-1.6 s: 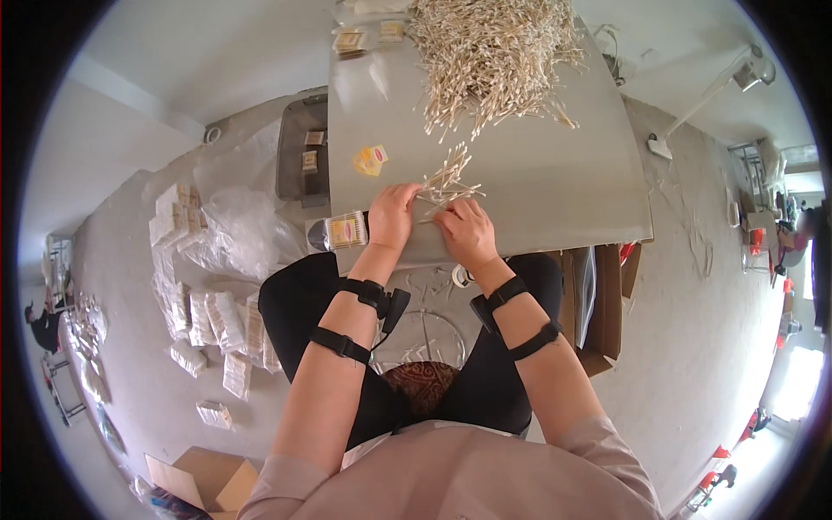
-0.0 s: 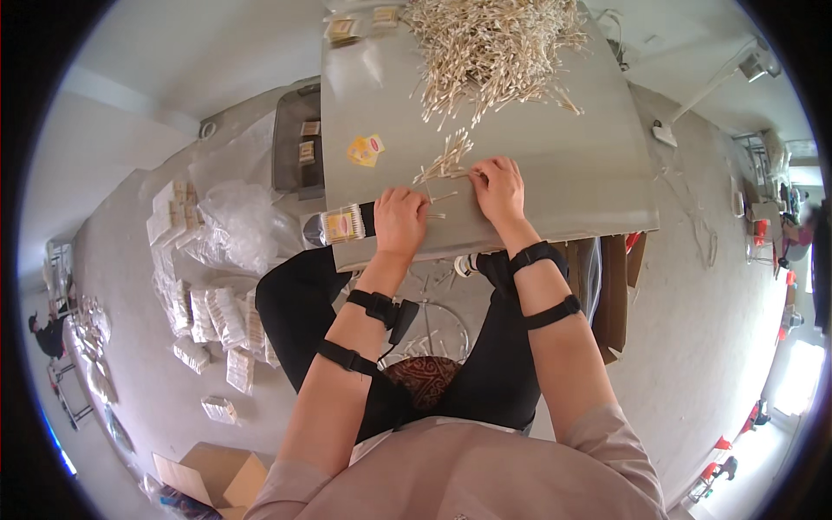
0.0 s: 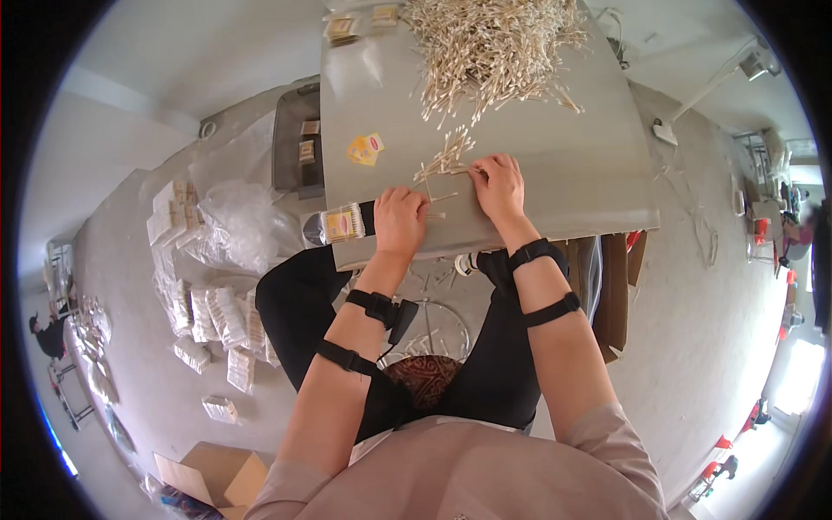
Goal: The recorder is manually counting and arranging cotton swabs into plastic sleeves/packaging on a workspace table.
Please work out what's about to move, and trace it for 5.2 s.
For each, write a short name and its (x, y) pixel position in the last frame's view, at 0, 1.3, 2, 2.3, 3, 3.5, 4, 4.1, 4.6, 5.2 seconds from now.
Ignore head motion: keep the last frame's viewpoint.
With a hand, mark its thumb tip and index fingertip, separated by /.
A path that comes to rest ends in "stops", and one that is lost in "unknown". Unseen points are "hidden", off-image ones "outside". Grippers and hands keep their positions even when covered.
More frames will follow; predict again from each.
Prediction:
small bunch of wooden cotton swabs: (445, 170) (437, 186) (432, 180) (424, 184) (431, 180) (426, 206) stops
left hand: (423, 206)/(422, 205) (413, 207)/(413, 202) (404, 176)/(401, 174) (399, 182)/(397, 181) (405, 179)/(402, 173) (406, 194)/(405, 193) (400, 193)/(402, 185) (403, 194)/(404, 187) (399, 198)/(403, 188) (397, 197)/(394, 178)
right hand: (472, 176)/(472, 167) (441, 191)/(442, 188) (470, 168)/(470, 163) (448, 173)/(446, 162) (462, 167)/(464, 164) (479, 159)/(479, 157) (439, 187)/(439, 182) (452, 175)/(453, 168) (459, 159)/(461, 159) (447, 158)/(452, 156)

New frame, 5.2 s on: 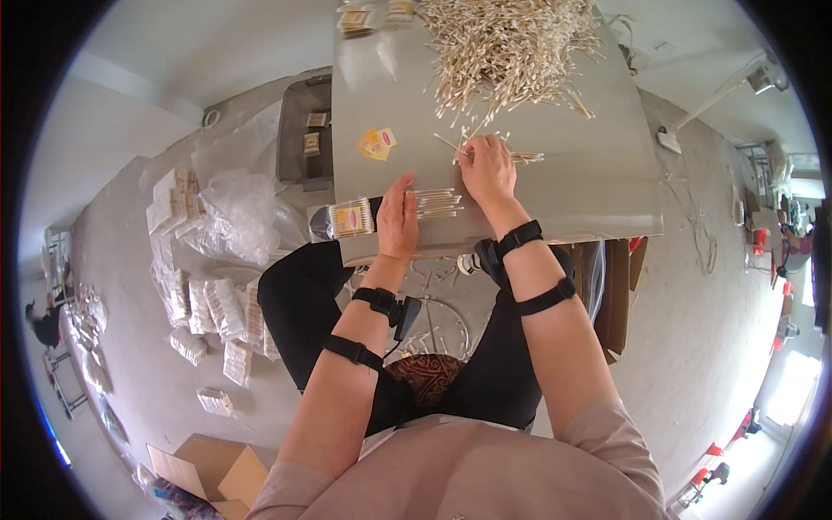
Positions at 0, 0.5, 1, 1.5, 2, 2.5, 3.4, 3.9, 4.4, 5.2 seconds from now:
left hand: (410, 192)/(408, 173) (410, 191)/(408, 170) (411, 189)/(403, 166) (399, 183)/(403, 162) (394, 182)/(401, 166) (413, 191)/(404, 170) (397, 185)/(392, 163) (398, 177)/(404, 161) (390, 178)/(397, 158) (427, 203)/(417, 173)
right hand: (462, 156)/(467, 154) (462, 159)/(467, 157) (453, 181)/(454, 177) (452, 179)/(443, 168) (462, 175)/(447, 171) (454, 158)/(463, 155) (451, 175)/(448, 174) (464, 172)/(455, 166) (443, 175)/(436, 165) (456, 203)/(461, 213)

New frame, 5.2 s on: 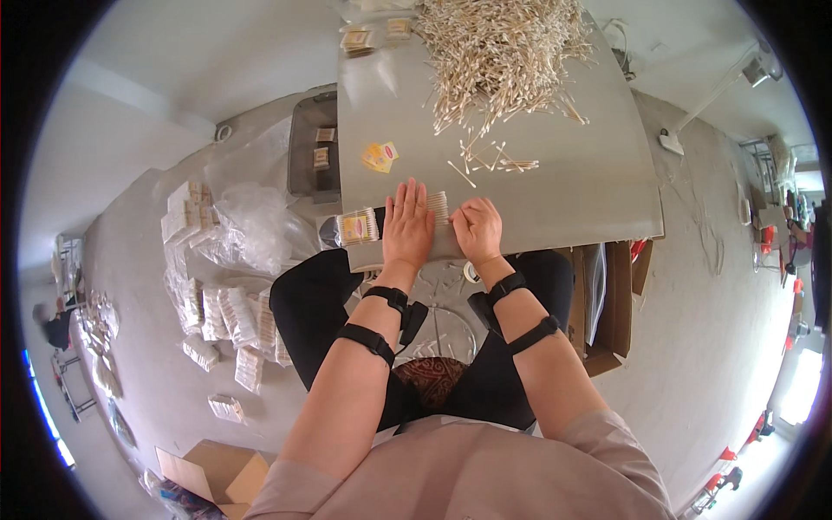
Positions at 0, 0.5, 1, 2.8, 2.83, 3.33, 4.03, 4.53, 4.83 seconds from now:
small bunch of wooden cotton swabs: (432, 209) (433, 213) (436, 214) (438, 214) (436, 214) (434, 212) (406, 217) (392, 221) (384, 221)
left hand: (430, 213)/(420, 185) (430, 217)/(420, 189) (433, 217)/(423, 189) (435, 215)/(424, 188) (435, 214)/(425, 187) (432, 211)/(423, 185) (357, 216)/(348, 190) unknown
right hand: (457, 212)/(462, 222) (458, 213)/(457, 220) (458, 211)/(455, 215) (446, 223)/(442, 193) (443, 224)/(439, 194) (440, 217)/(438, 189) (421, 224)/(420, 193) (402, 229)/(401, 199) (391, 233)/(391, 202)

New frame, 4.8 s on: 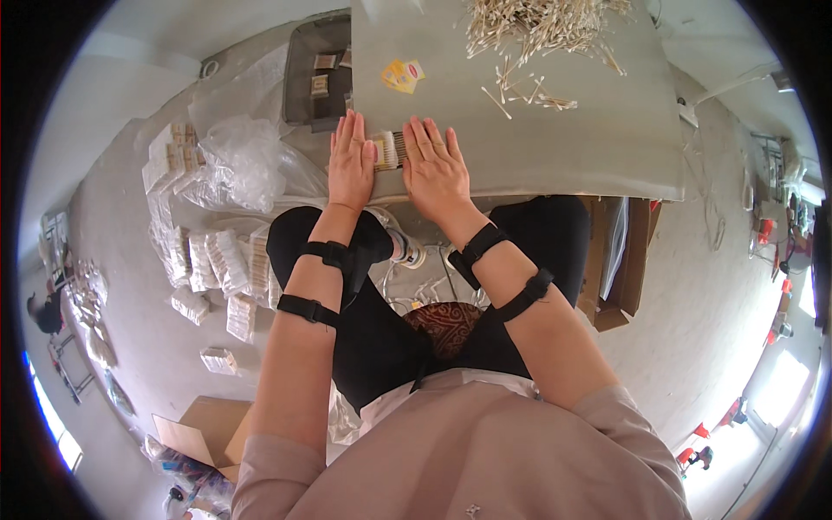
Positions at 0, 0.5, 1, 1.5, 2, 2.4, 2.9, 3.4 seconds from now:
left hand: (370, 143)/(358, 113) (370, 139)/(355, 112) (314, 135)/(332, 110) (305, 136)/(333, 113) (310, 133)/(337, 110) (353, 166)/(359, 123) (367, 148)/(365, 119) (346, 151)/(351, 112)
right hand: (407, 162)/(409, 126) (403, 160)/(411, 125) (417, 131)/(419, 104) (390, 134)/(389, 111) (392, 131)/(393, 109) (412, 162)/(415, 119) unknown

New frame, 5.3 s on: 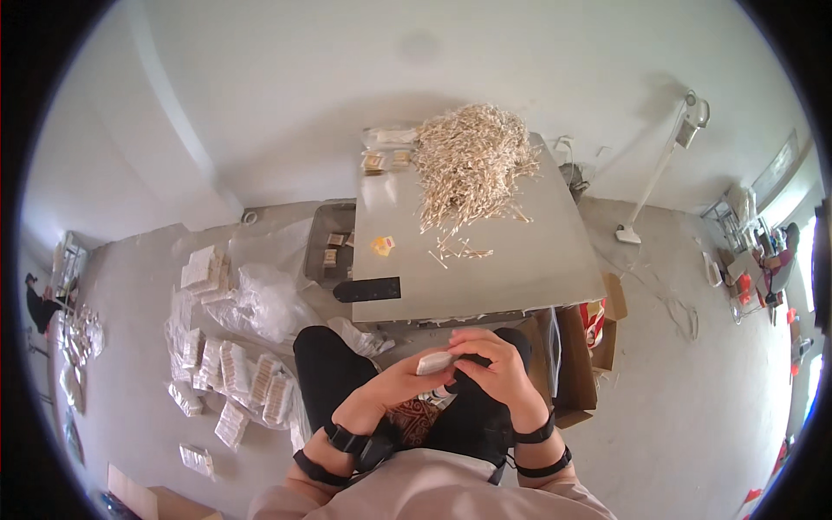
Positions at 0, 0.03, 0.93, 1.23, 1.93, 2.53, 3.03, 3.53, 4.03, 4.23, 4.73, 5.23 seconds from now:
clear plastic swab sleeve with yellow label: (435, 363) (435, 366) (421, 388) (424, 389) (422, 376) (415, 367) (406, 330) (404, 297) stops
left hand: (447, 377)/(457, 355) (447, 378)/(456, 359) (434, 400)/(449, 389) (438, 399)/(452, 389) (441, 392)/(449, 385) (434, 378)/(442, 368) (411, 325)/(415, 321) (400, 287)/(406, 285) (398, 290)/(398, 284) (398, 292)/(398, 285) (399, 293)/(399, 291) (393, 291)/(397, 292)
right hand: (456, 366)/(451, 350) (455, 367)/(450, 352) (442, 378)/(451, 370) (445, 375)/(452, 368) (419, 368)/(427, 358) (411, 353)/(418, 349) (411, 314)/(414, 310) (407, 289)/(412, 287) (407, 291)/(415, 294) (409, 290)/(415, 293) (404, 291)/(409, 295) (405, 288)/(408, 292)

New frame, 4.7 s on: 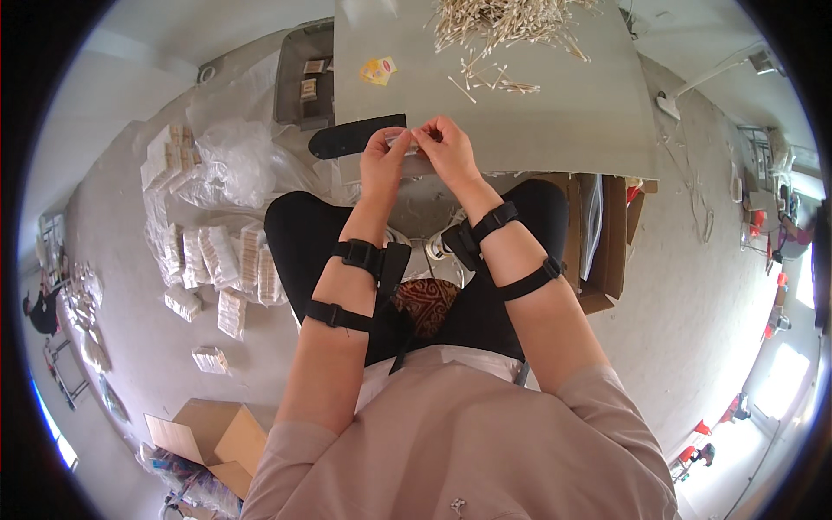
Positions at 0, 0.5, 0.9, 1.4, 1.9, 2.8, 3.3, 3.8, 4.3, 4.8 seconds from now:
clear plastic swab sleeve with yellow label: (412, 146) (411, 143) (422, 183) (432, 222) (435, 244) (435, 252) (446, 236) (457, 250) (444, 244) (457, 254)
left hand: (408, 134)/(407, 130) (399, 132)/(405, 132) (407, 149)/(413, 154) (404, 179)/(408, 183) (420, 202)/(421, 204) (408, 215)/(399, 210) (436, 229)/(429, 202) (459, 265)/(451, 230) (450, 259)/(440, 237) (456, 265)/(453, 235)
right hand: (416, 131)/(422, 135) (416, 127)/(420, 131) (436, 147)/(439, 152) (454, 180)/(456, 187) (442, 211)/(443, 207) (457, 215)/(460, 212) (477, 191)/(483, 196) (445, 220)/(451, 215) (431, 235)/(445, 227) (443, 218)/(452, 210)

